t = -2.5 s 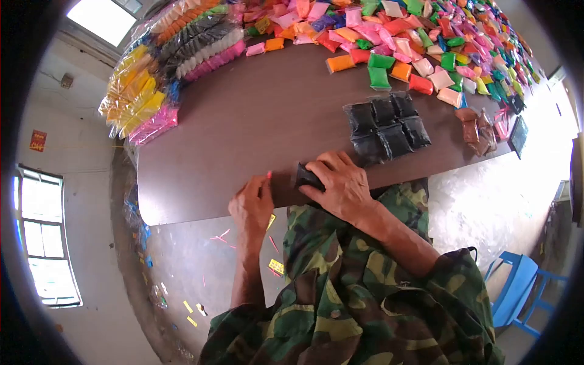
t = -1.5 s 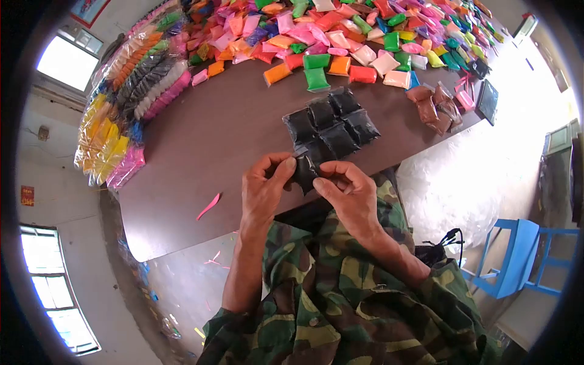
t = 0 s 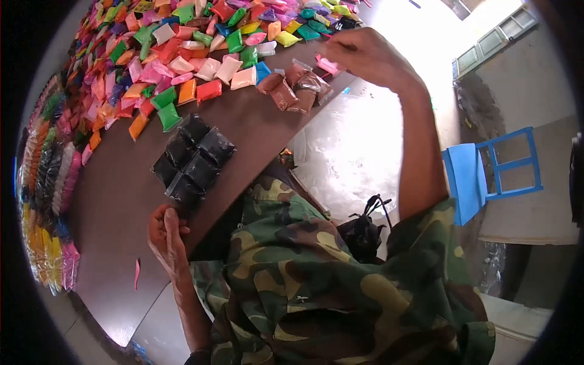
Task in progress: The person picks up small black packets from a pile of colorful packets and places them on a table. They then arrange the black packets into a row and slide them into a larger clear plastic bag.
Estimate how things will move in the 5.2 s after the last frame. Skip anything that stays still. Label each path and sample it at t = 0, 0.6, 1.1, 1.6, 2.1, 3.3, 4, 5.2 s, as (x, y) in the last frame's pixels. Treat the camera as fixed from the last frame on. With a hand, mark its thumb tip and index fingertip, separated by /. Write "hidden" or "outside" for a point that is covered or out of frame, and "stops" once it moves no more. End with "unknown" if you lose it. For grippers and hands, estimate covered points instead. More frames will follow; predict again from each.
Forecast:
clear plastic bag: hidden hidden (349, 59) (292, 86) (223, 68) (103, 200) (94, 223) (122, 272)
left hand: (168, 208)/(170, 204) (153, 211)/(162, 211) (186, 210)/(166, 192) (264, 141)/(249, 121) (178, 84)/(175, 91) (69, 221)/(78, 226) (62, 260)/(61, 257) (95, 271)/(93, 265)
right hand: (320, 56)/(328, 62) (375, 168)/(374, 166) (388, 50)/(389, 57) (336, 70)/(334, 55) (337, 103)/(307, 41) (166, 131)/(179, 155) (168, 170)/(187, 183) (114, 256)/(70, 208)

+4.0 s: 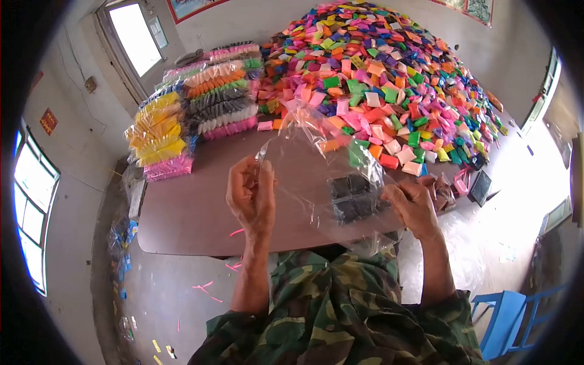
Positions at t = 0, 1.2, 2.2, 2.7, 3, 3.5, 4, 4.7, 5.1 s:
clear plastic bag: (324, 173) (352, 207) (361, 220) (359, 218) (359, 216) (376, 206) (390, 207) (402, 193) (381, 196)
left hand: (267, 162)/(259, 160) (307, 192)/(305, 189) (346, 192)/(344, 183) (347, 193)/(346, 188) (346, 197)/(345, 192) (345, 209)/(341, 198) (327, 226)/(325, 223) (293, 215)/(298, 211) (290, 208)/(276, 182)
right hand: (388, 187)/(384, 201) (369, 196)/(380, 160) (372, 191)/(367, 178) (370, 182)/(366, 177) (372, 178)/(370, 176) (396, 150)/(397, 144) (430, 133)/(428, 127) (453, 133)/(449, 129) (433, 131)/(429, 128)

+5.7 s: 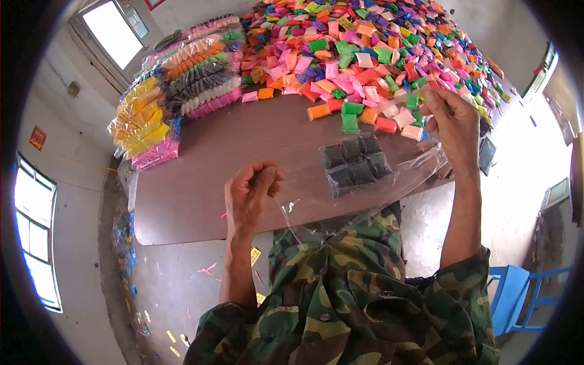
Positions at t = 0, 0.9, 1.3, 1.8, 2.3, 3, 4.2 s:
clear plastic bag: (360, 178) (415, 102) (405, 127) (400, 136) (417, 148) (406, 148) (303, 156)
small black packet: (368, 144) (368, 144) (368, 144) (368, 144) (368, 144) (315, 142) (251, 126)
small black packet: (379, 165) (379, 165) (386, 169) (352, 172) (266, 154) (245, 140) (245, 140)
small black packet: (332, 155) (332, 155) (331, 156) (302, 155) (224, 149) (201, 150) (201, 150)
left hand: (270, 168)/(275, 166) (337, 185)/(326, 160) (388, 181)/(384, 153) (352, 184)/(348, 161) (270, 163)/(269, 140) (321, 167)/(327, 153) (254, 132)/(248, 121)
right hand: (427, 90)/(422, 95) (497, 102)/(492, 101) (482, 116)/(478, 115) (470, 125)/(466, 124) (490, 142)/(486, 140) (476, 129)/(474, 127) (354, 145)/(356, 136)

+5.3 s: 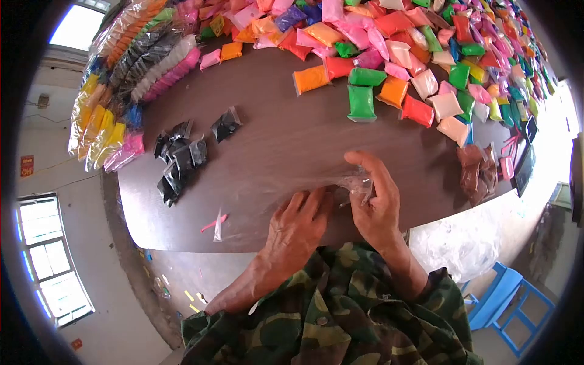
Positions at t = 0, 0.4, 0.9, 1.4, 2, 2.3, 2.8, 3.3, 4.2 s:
clear plastic bag: (292, 201) (301, 207) (302, 203) (297, 199) (295, 182) (279, 167) (272, 168) (279, 196) (286, 172)
left hand: (315, 223)/(327, 197) (311, 222)/(320, 198) (298, 219)/(305, 196) (279, 215)/(274, 185) (287, 219)/(280, 188) (339, 214)/(340, 173) (339, 210)/(338, 176) (344, 209)/(338, 174) (289, 203)/(281, 173)
right hand: (357, 184)/(353, 155) (370, 176)/(370, 161) (374, 180)/(373, 167) (377, 175)/(377, 167) (365, 165)/(368, 155) (351, 167)/(355, 160) (348, 171)/(351, 169) (355, 167)/(357, 160) (364, 162)/(365, 156)

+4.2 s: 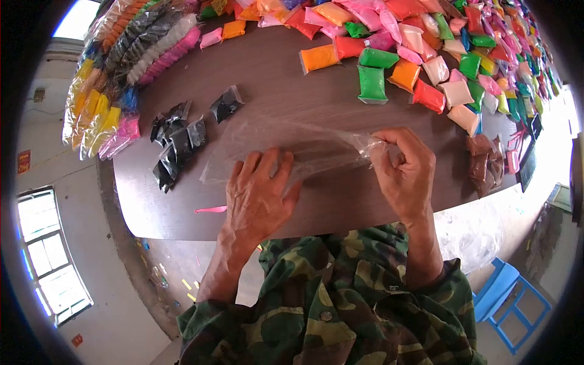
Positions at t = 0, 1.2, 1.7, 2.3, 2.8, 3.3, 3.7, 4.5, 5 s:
clear plastic bag: (292, 153) (285, 165) (287, 156) (295, 166) (299, 169) (302, 175) (295, 162) (307, 149) (310, 184)
small black packet: (226, 104) (226, 104) (226, 104) (226, 104) (226, 104) (226, 104) (226, 104) (227, 102) (195, 128)
left hand: (294, 187)/(286, 155) (258, 194)/(236, 196) (191, 168)/(172, 178) (195, 161)/(200, 153) (227, 182)/(218, 158) (231, 184)/(232, 172) (232, 192)/(219, 168) (218, 111)/(207, 93) (200, 126)/(187, 124)
right hand: (377, 144)/(378, 138) (388, 146)/(390, 145) (383, 158)/(384, 155) (395, 148)/(394, 140) (393, 149)/(391, 141) (392, 153)/(391, 147) (393, 155)/(392, 145) (406, 161)/(407, 154) (395, 166)/(396, 161)

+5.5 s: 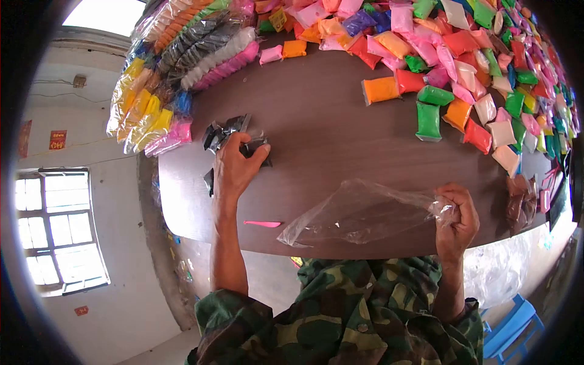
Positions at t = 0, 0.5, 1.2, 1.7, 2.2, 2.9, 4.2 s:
clear plastic bag: (363, 214) (361, 213) (361, 210) (358, 195) (354, 171) (351, 181) (351, 180)
small black packet: (255, 147) (274, 162) (288, 170) (269, 232) (399, 198) (411, 208) (406, 203)
small black packet: (263, 159) (281, 172) (287, 185) (279, 254) (398, 213) (409, 220) (404, 214)
left hand: (266, 149)/(250, 140) (282, 171)/(270, 147) (292, 178)/(283, 155) (284, 233)/(254, 193) (405, 206)/(393, 176) (410, 220)/(405, 192) (411, 222)/(409, 189)
right hand: (441, 200)/(442, 194) (440, 201)/(441, 195) (439, 200)/(441, 194) (433, 202)/(436, 192) (422, 207)/(427, 199) (421, 224)/(427, 195) (417, 226)/(422, 189)

